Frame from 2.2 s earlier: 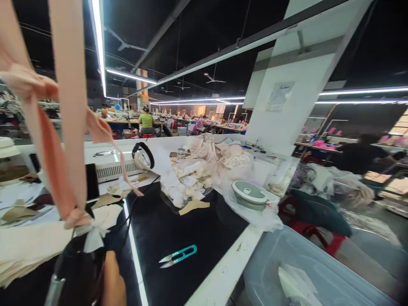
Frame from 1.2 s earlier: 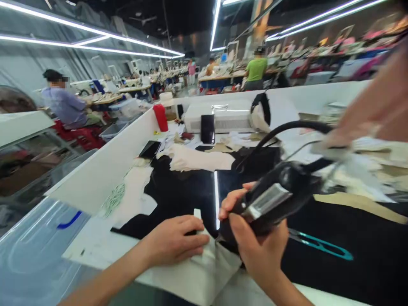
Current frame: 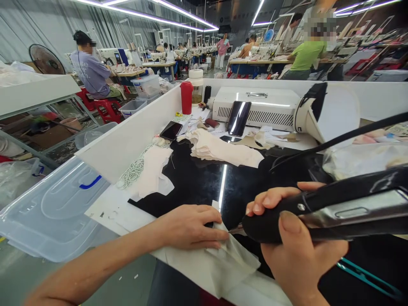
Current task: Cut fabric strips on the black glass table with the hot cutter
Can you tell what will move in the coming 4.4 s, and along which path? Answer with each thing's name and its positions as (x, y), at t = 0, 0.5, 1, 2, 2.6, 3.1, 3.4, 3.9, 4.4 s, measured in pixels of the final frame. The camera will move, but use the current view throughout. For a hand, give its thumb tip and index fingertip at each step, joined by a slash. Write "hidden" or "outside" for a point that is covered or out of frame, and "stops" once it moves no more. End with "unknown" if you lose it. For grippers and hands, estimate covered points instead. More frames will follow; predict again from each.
black handheld hot cutter: (331, 211) (318, 190) (308, 183) (336, 175) (340, 157) hidden hidden hidden hidden
cream fabric piece: (210, 259) (209, 259) (211, 260) (208, 247) (208, 229) (208, 218) (201, 228) (193, 231) (193, 231)
right hand: (276, 203)/(299, 189) (261, 190)/(283, 181) (257, 185)/(279, 174) (270, 182)/(293, 170) (269, 174)/(284, 157) (296, 211)/(336, 190) outside/(355, 290) outside/(270, 292) outside

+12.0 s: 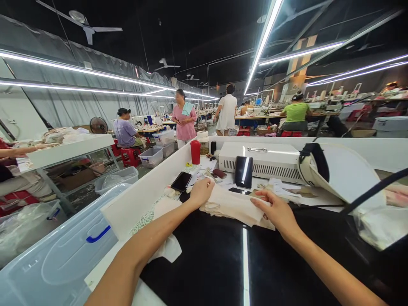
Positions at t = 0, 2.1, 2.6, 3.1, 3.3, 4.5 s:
cream fabric piece: (163, 225) (192, 236) outside outside outside outside
left hand: (216, 186)/(212, 183) (190, 223)/(184, 221) (267, 291)/(255, 296) (273, 305)/(251, 305) (268, 297)/(246, 304) (239, 274)/(240, 271)
right hand: (253, 198)/(254, 197) outside/(246, 278) outside outside outside unknown

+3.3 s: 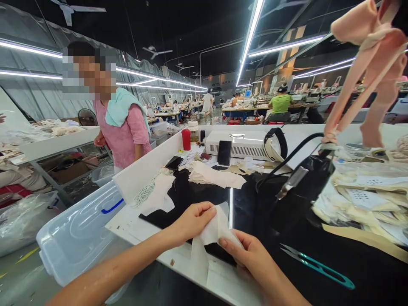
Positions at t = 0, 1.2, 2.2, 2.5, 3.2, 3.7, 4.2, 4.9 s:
black handheld hot cutter: (300, 189) (300, 189) (300, 189) (279, 170) (251, 169) stops
cream fabric piece: (210, 234) (202, 237) (230, 248) (231, 251) (231, 260) stops
left hand: (223, 209)/(214, 222) (214, 213)/(215, 213) (228, 231)/(236, 239) (228, 233)/(234, 240) (228, 236)/(234, 242) (230, 234)/(235, 240) (232, 240)/(235, 241) (228, 237)/(236, 241)

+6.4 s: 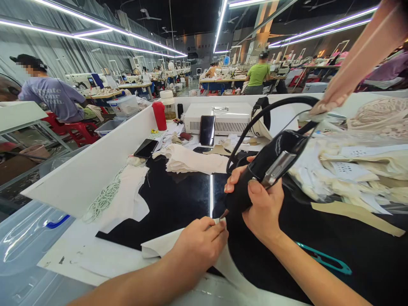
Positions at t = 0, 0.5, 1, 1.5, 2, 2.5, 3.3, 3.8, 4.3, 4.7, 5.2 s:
black handheld hot cutter: (268, 168) (277, 157) (352, 195) (358, 221) (347, 217) (358, 224) (356, 231) (340, 222) (317, 204) (320, 205) (325, 211)
cream fabric piece: (220, 259) (218, 254) (188, 221) (186, 226) stops
left hand: (220, 235)/(224, 233) (215, 233)/(223, 232) (219, 244)/(226, 236) (239, 268)/(237, 255) (237, 267)/(235, 254) (236, 267)/(235, 254) (223, 263)/(226, 256) (223, 269)/(225, 259) stops
right hand: (246, 178)/(249, 166) (247, 179)/(252, 162) (287, 218)/(292, 187) (311, 244)/(305, 202) (298, 234)/(300, 200) (317, 238)/(314, 205) (307, 250)/(308, 212) (298, 236)/(304, 204) (263, 217)/(275, 194) (268, 216)/(279, 194) (272, 220)/(284, 198)

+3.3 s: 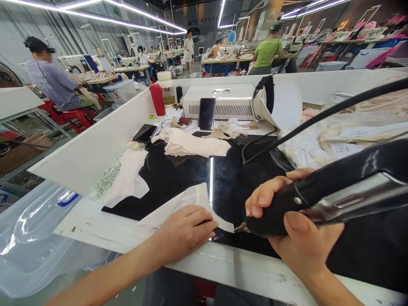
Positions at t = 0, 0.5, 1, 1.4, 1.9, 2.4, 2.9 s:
black handheld hot cutter: (331, 191) (318, 184) (301, 171) (303, 172) (307, 176) (305, 185) (311, 185)
right hand: (285, 209)/(292, 181) (278, 198)/(289, 173) (250, 185)/(264, 167) (254, 184)/(268, 166) (258, 187)/(272, 170) (258, 197)/(269, 175) (266, 198)/(276, 176)

